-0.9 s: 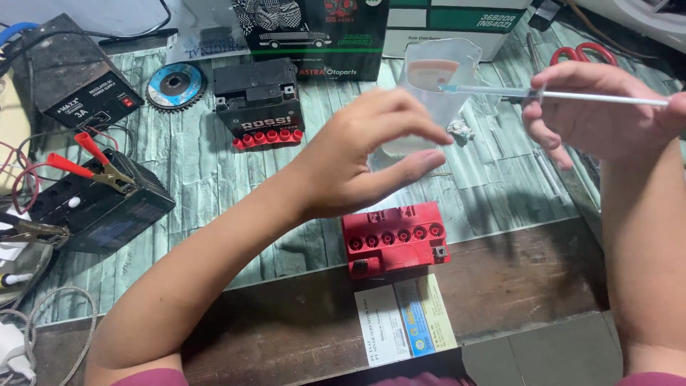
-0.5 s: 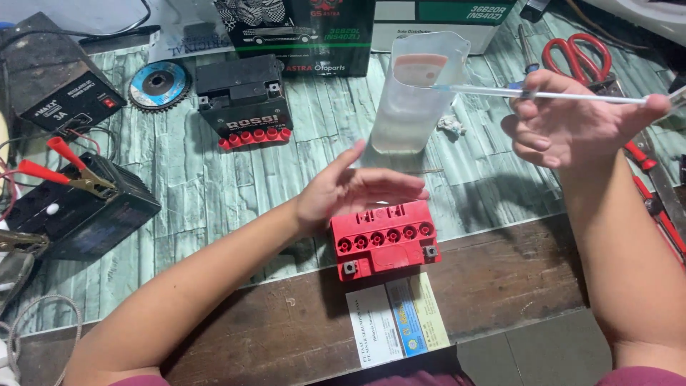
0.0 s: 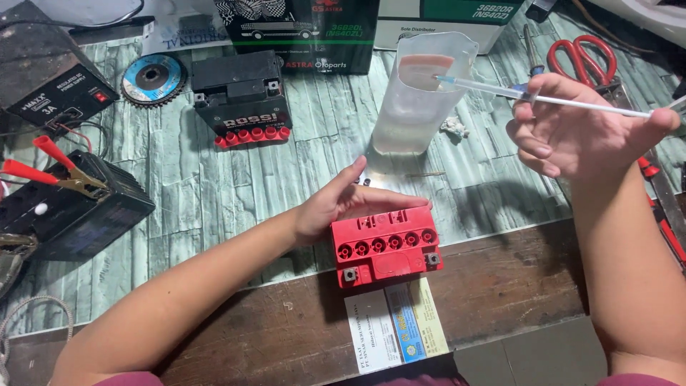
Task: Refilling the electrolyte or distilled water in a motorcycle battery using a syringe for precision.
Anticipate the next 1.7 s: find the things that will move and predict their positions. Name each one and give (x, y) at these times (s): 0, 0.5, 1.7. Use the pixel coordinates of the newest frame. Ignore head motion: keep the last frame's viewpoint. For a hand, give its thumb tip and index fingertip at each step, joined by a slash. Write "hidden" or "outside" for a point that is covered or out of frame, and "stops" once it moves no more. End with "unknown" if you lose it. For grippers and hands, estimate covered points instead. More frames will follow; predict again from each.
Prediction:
thin clear syringe with white plunger: (541, 99) (542, 93) (523, 99)
left hand: (363, 160)/(419, 203) (395, 190)/(422, 184) (469, 349)/(478, 232)
right hand: (663, 114)/(530, 93) (664, 106)/(532, 87) (636, 113)/(511, 91)

